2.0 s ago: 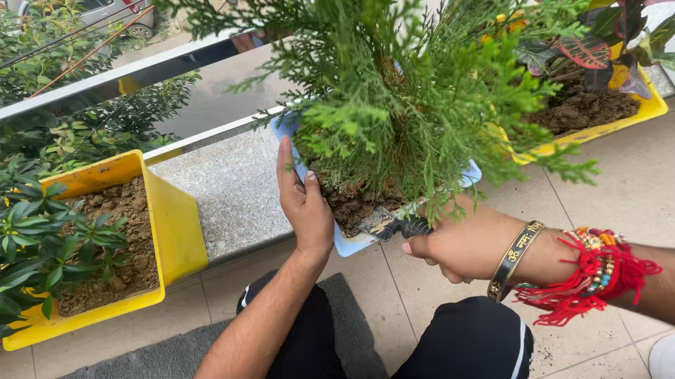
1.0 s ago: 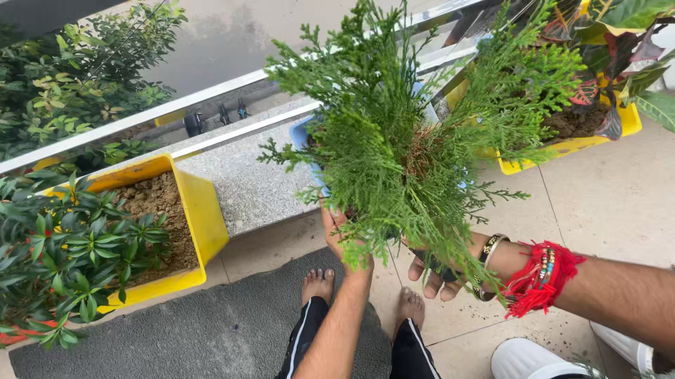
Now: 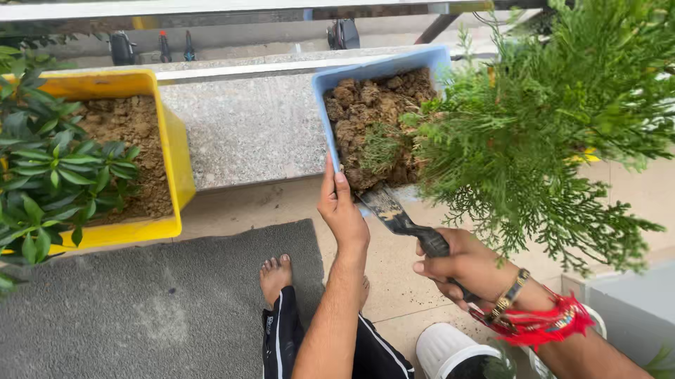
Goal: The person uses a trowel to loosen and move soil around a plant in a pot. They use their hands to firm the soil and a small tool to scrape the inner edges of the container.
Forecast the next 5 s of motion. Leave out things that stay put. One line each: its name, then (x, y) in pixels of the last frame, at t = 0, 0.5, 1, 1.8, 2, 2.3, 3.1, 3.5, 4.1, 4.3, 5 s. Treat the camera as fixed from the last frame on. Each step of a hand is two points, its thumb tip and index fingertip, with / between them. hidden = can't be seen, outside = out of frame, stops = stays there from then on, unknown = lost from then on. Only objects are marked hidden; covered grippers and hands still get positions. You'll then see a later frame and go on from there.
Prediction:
black-handled metal trowel: (406, 224) (395, 236) (397, 259) (431, 232) (442, 226) (437, 233) (390, 204) (420, 249) (373, 218) (374, 215) (407, 233)
light blue pot with evergreen plant: (392, 128) (389, 120) (380, 125) (384, 129) (386, 128) (382, 128) (382, 128) (384, 131) (377, 132) stops
right hand: (413, 267)/(419, 255) (393, 270)/(404, 275) (386, 301)/(398, 308) (420, 268)/(437, 249) (435, 274)/(454, 251) (443, 294)/(456, 264) (386, 241)/(395, 216) (430, 278)/(424, 259) (371, 232)/(370, 238) (379, 233)/(368, 232) (391, 280)/(409, 259)

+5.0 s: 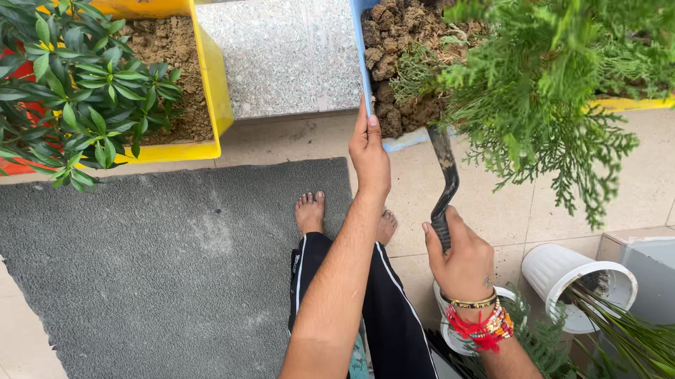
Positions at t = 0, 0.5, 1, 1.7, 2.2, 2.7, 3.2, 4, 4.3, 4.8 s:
black-handled metal trowel: (450, 179) (428, 111) (413, 115) (430, 158) (400, 144) (399, 156) (423, 145) (417, 141) (410, 168) (418, 203)
left hand: (374, 118)/(362, 96) (373, 118)/(364, 97) (373, 115)/(362, 93) (366, 70)/(358, 49) (365, 63)/(356, 38) stops
right hand: (427, 224)/(448, 205) (409, 165)/(431, 138) (407, 172)/(425, 147) (446, 180)/(451, 193) (399, 160)/(402, 179) (437, 179)/(407, 180) (408, 201)/(427, 174) (405, 183)/(421, 166) (398, 212)/(419, 201) (412, 230)/(430, 225)

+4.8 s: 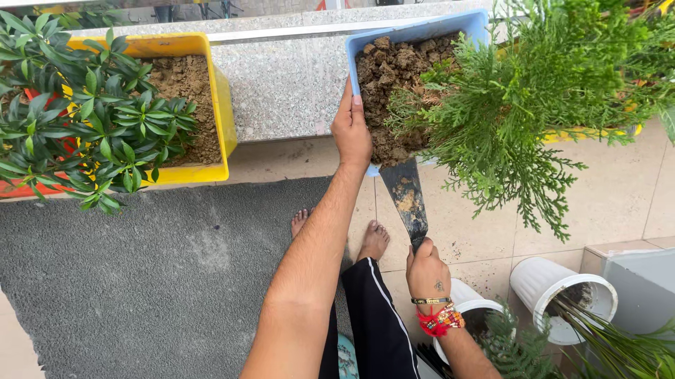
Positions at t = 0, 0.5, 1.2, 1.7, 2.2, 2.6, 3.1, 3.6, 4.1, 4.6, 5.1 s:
black-handled metal trowel: (415, 219) (453, 250) (413, 186) (402, 181) (413, 179) (464, 175) (496, 132) (512, 126) (477, 154) (474, 153) (484, 157)
light blue pot with evergreen plant: (422, 93) (425, 89) (425, 86) (425, 95) (414, 115) (413, 105) (413, 101) (414, 99) (417, 100) (420, 91) (422, 93)
left hand: (356, 95)/(349, 73) (358, 91)/(350, 70) (357, 91)/(348, 71) (358, 96)/(350, 77) (353, 109)/(347, 88) (363, 128)/(348, 101) (366, 126)/(350, 98) (364, 125)/(350, 97) (360, 119)/(353, 93) stops
right hand: (411, 245)/(427, 240) (429, 278)/(445, 277) (428, 204)/(413, 202) (413, 196)/(400, 204) (424, 215)/(431, 209) (480, 197)/(487, 157) (518, 150)/(550, 119) (548, 152)/(574, 118) (486, 163)/(509, 157) (486, 158)/(500, 173) (490, 169)/(493, 176)

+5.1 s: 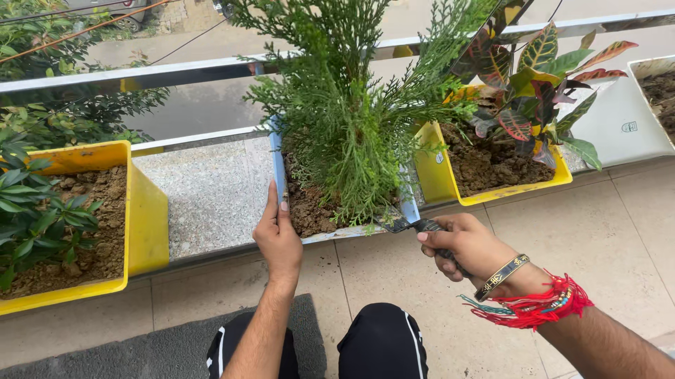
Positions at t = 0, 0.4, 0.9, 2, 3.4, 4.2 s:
black-handled metal trowel: (411, 224) (406, 224) (404, 228) (421, 227) (398, 222) (366, 225)
left hand: (284, 206)/(272, 183) (288, 202)/(273, 177) (287, 198)/(270, 171) (289, 200)/(273, 170) (286, 205)/(269, 172) (287, 223)/(273, 194)
right hand: (421, 236)/(428, 244) (411, 231)/(421, 240) (409, 248)/(412, 252) (426, 277)/(429, 235) (393, 260)/(402, 228) (356, 244)/(372, 216)

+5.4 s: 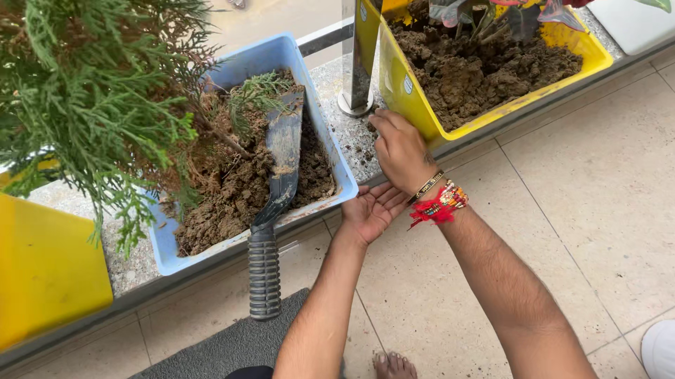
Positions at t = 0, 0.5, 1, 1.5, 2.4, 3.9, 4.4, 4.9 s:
black-handled metal trowel: (277, 200) (277, 200) (277, 200) (277, 200) (277, 200) (270, 202) (340, 198) (320, 162)
light blue pot with evergreen plant: (245, 158) (245, 158) (245, 158) (245, 158) (245, 158) (245, 158) (237, 140) (242, 137)
left hand: (366, 184)/(396, 181) (368, 186)/(384, 180) (366, 188)/(383, 183) (366, 192)/(384, 186) (376, 211)/(383, 217) (189, 188)/(175, 159) (186, 194)/(161, 163) (223, 198)/(183, 166)
right hand: (381, 136)/(369, 118) (362, 153)/(364, 134) (366, 163)/(350, 146) (356, 164)/(341, 164) (414, 207)/(383, 204) (241, 244)/(287, 205) (358, 261)/(365, 201) (330, 223)/(325, 173)

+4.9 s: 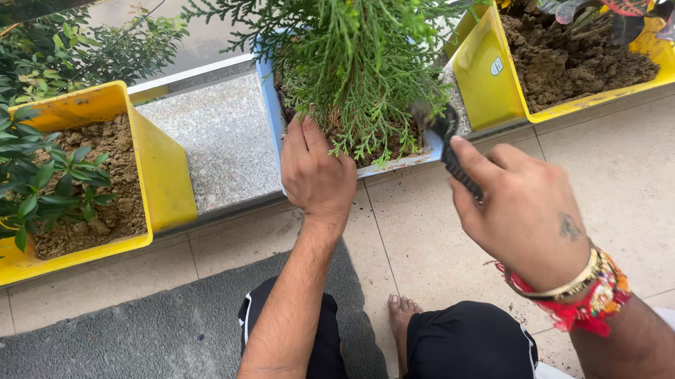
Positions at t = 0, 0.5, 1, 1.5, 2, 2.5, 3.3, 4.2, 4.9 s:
black-handled metal trowel: (447, 132) (454, 128) (489, 133) (447, 146) (466, 133) (446, 133) (456, 142) (470, 156) (438, 171)
light blue pot with evergreen plant: (350, 100) (355, 103) (355, 106) (353, 110) (356, 116) (357, 112) (361, 109) (354, 118) (354, 111)
left hand: (330, 153)/(307, 118) (336, 155)/(313, 123) (341, 150)/(336, 142) (342, 153)/(334, 158) (344, 161)/(337, 155) (339, 149)/(325, 134) (353, 156)/(342, 159) (346, 154)/(335, 142) (345, 155)/(334, 142)
right hand: (454, 184)/(458, 141) (472, 190)/(465, 149) (515, 185)/(512, 136) (460, 195)/(464, 152) (486, 201)/(474, 155) (470, 155)/(449, 120) (491, 178)/(488, 136) (504, 233)/(483, 190) (452, 210)/(431, 171)

